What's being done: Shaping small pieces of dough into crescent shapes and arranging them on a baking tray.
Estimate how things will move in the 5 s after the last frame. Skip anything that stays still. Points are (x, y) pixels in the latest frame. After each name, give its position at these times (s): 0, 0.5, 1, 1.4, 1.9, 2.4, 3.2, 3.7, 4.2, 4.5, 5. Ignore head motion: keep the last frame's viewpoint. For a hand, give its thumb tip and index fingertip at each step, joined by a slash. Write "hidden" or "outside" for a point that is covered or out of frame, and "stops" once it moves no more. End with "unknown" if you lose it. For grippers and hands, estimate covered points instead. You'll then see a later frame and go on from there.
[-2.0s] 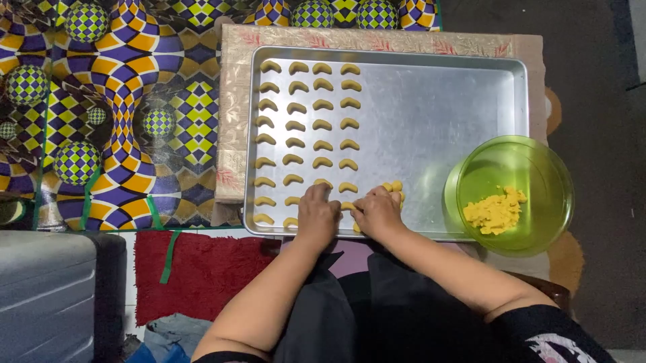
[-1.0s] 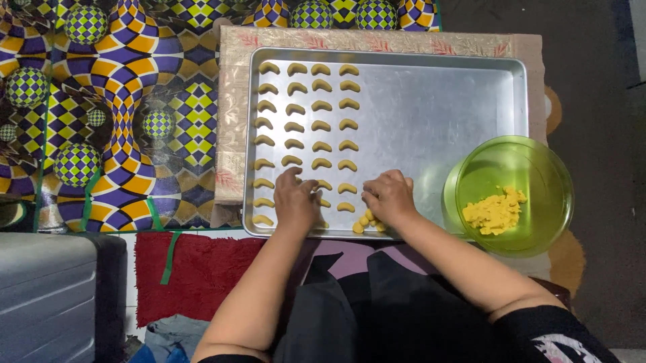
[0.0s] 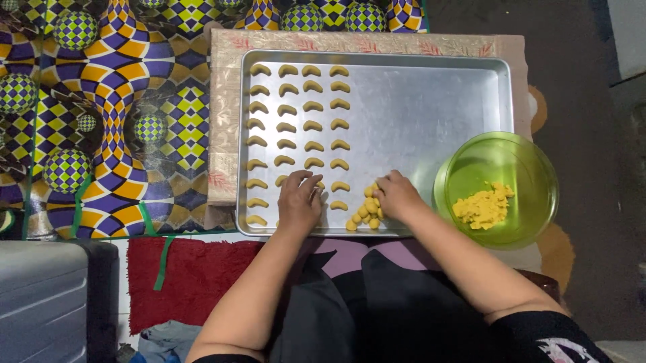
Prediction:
yellow dough piece: hidden (367, 201) hidden hidden hidden hidden hidden hidden hidden hidden (351, 229)
left hand: (318, 192)/(321, 180) (329, 179)/(348, 184) (324, 165)/(375, 169) (301, 174)/(370, 177) (324, 175)/(370, 182) (299, 179)/(349, 180) (301, 181)/(371, 179) (318, 185)/(358, 157) (296, 187)/(358, 177) (311, 193)/(350, 181) (290, 195)/(360, 173)
right hand: (373, 192)/(376, 183) (360, 206)/(362, 192) (337, 206)/(335, 170) (316, 284)/(320, 201) (340, 185)/(367, 140) (325, 290)/(330, 207) (341, 216)/(363, 158) (326, 249)/(349, 171) (322, 281)/(342, 188) (317, 294)/(326, 208) (336, 221)/(353, 170)

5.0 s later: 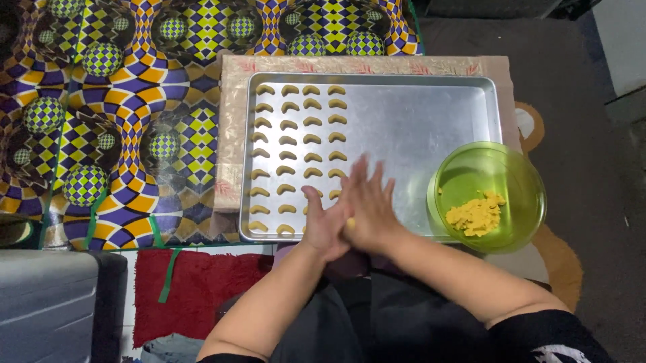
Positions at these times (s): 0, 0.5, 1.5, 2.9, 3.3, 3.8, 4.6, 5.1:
left hand: (292, 186)/(358, 170) (311, 188)/(376, 184) (302, 183)/(359, 173) (300, 187)/(351, 170) (296, 195)/(353, 170) (297, 195)/(360, 162) (291, 197)/(345, 178) (316, 187)/(318, 173)
right hand: (336, 216)/(352, 168) (334, 204)/(369, 147) (342, 204)/(368, 157) (326, 265)/(344, 190) (337, 215)/(346, 169) (329, 229)/(356, 168) (343, 232)/(351, 191) (341, 229)/(335, 216)

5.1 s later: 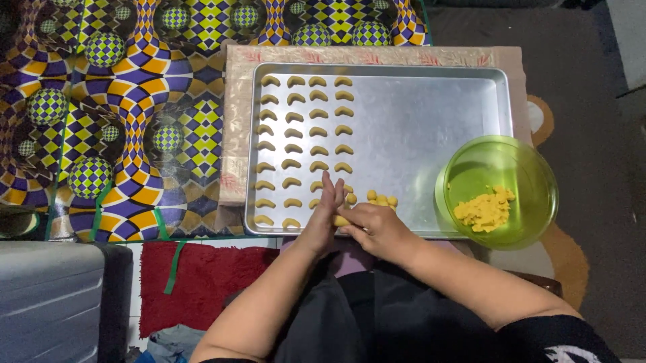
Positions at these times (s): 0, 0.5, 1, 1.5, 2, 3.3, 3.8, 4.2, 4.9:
small yellow dough ball: (350, 199) (350, 199) (350, 199) (350, 199) (350, 199) (352, 196) (360, 195) (374, 165) (376, 183)
left hand: (319, 185)/(321, 171) (313, 193)/(302, 173) (326, 191)/(313, 179) (332, 201)/(318, 186) (332, 215)/(327, 200) (332, 214)/(331, 210) (335, 219)/(339, 210) (348, 216)/(349, 200) (367, 196)/(367, 179)
right hand: (344, 227)/(338, 214) (350, 221)/(349, 211) (343, 227)/(344, 220) (360, 225)/(360, 216) (367, 225)/(366, 219) (351, 201)/(361, 196) (359, 203)/(365, 195) (375, 174)/(374, 166) (376, 200)/(373, 184)

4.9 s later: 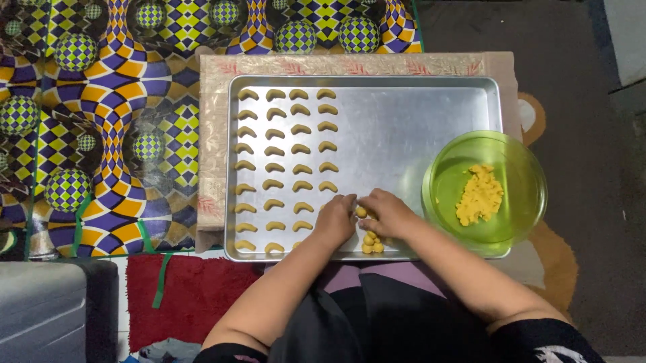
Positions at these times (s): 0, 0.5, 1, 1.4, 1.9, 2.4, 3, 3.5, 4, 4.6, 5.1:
green plastic bowl of dough: (487, 190) (487, 190) (487, 190) (487, 190) (487, 190) (481, 192) (473, 113) (484, 113) stops
small yellow dough ball: (361, 212) (360, 128) (347, 92) stops
small yellow dough ball: hidden (370, 133) (363, 96) (377, 95) (372, 92) stops
small yellow dough ball: hidden hidden hidden hidden hidden hidden hidden (378, 221) (368, 146) (352, 118) (353, 117)
small yellow dough ball: hidden hidden hidden hidden hidden hidden hidden hidden (371, 159) (369, 142) (366, 128)
small yellow dough ball: hidden hidden hidden hidden hidden hidden hidden (369, 222) (363, 203) stops
left hand: (354, 216)/(354, 198) (340, 190)/(338, 176) (329, 185)/(325, 170) (336, 191)/(331, 177) (365, 217)/(362, 203) (360, 218)/(357, 206) (369, 217)/(375, 205) (364, 227)/(365, 217) (362, 207)/(364, 197) stops
right hand: (363, 223)/(360, 203) (360, 135)/(365, 131) (355, 99)/(361, 93) (371, 96)/(378, 89) (361, 154)/(362, 148) (419, 222)/(438, 196) (427, 159)/(438, 140) (375, 234)/(376, 218) (367, 148)/(370, 139) (351, 125)/(352, 114) (363, 132)/(365, 123)

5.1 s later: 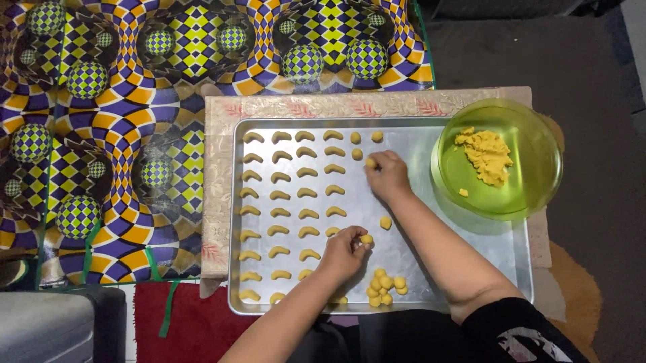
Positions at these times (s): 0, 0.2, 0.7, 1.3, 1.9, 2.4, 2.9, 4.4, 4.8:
small yellow dough ball: (366, 239) (366, 239) (365, 239) (354, 213) (357, 169) stops
small yellow dough ball: (386, 223) (386, 223) (386, 223) (386, 223) (386, 223) (387, 178) (380, 171) stops
small yellow dough ball: hidden hidden hidden hidden hidden hidden (377, 274) (357, 191) (357, 191)
left hand: (366, 247)/(365, 237) (365, 247)/(365, 236) (364, 247)/(364, 237) (355, 221)/(348, 205) (378, 247)/(372, 229) (383, 263)/(379, 251) (385, 293)/(378, 269) (381, 269)/(374, 244) (375, 277)/(373, 265)
right hand: (368, 166)/(370, 157) (373, 159)/(381, 145) (333, 152)/(330, 141) (358, 196)/(357, 191) (349, 182)/(361, 161) (383, 181)/(388, 170) (391, 200)/(394, 193) (376, 198)/(382, 187) (395, 285)/(394, 261)

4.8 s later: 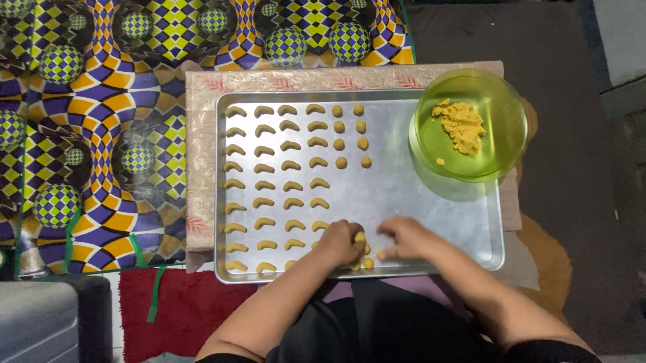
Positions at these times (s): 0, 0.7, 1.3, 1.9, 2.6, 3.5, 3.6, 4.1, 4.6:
small yellow dough ball: (382, 255) (368, 181) stops
small yellow dough ball: (359, 237) (351, 198) (344, 182) stops
small yellow dough ball: hidden (344, 200) (345, 214) (349, 205) (343, 203) stops
small yellow dough ball: hidden (366, 249) (366, 249) (366, 249) (373, 222) (368, 198) stops
small yellow dough ball: (367, 263) (367, 263) (367, 263) (367, 263) (367, 263) (372, 226) (368, 220) stops
small yellow dough ball: hidden hidden hidden hidden (358, 254) (358, 254) (358, 254) (358, 250) (375, 245)
left hand: (362, 247)/(359, 236) (346, 206)/(345, 195) (349, 221)/(343, 209) (352, 256)/(348, 241) (349, 266)/(346, 254) (340, 243)/(339, 236) (340, 237)/(341, 232) (340, 261)/(339, 254) (358, 262)/(350, 259)
right hand: (381, 254)/(380, 232) (363, 193)/(367, 178) (340, 192)/(340, 178) (347, 211)/(347, 201) (370, 231)/(370, 219) (374, 233)/(374, 225) (368, 224)/(370, 214) (353, 256)/(361, 245) (373, 253)/(376, 241)

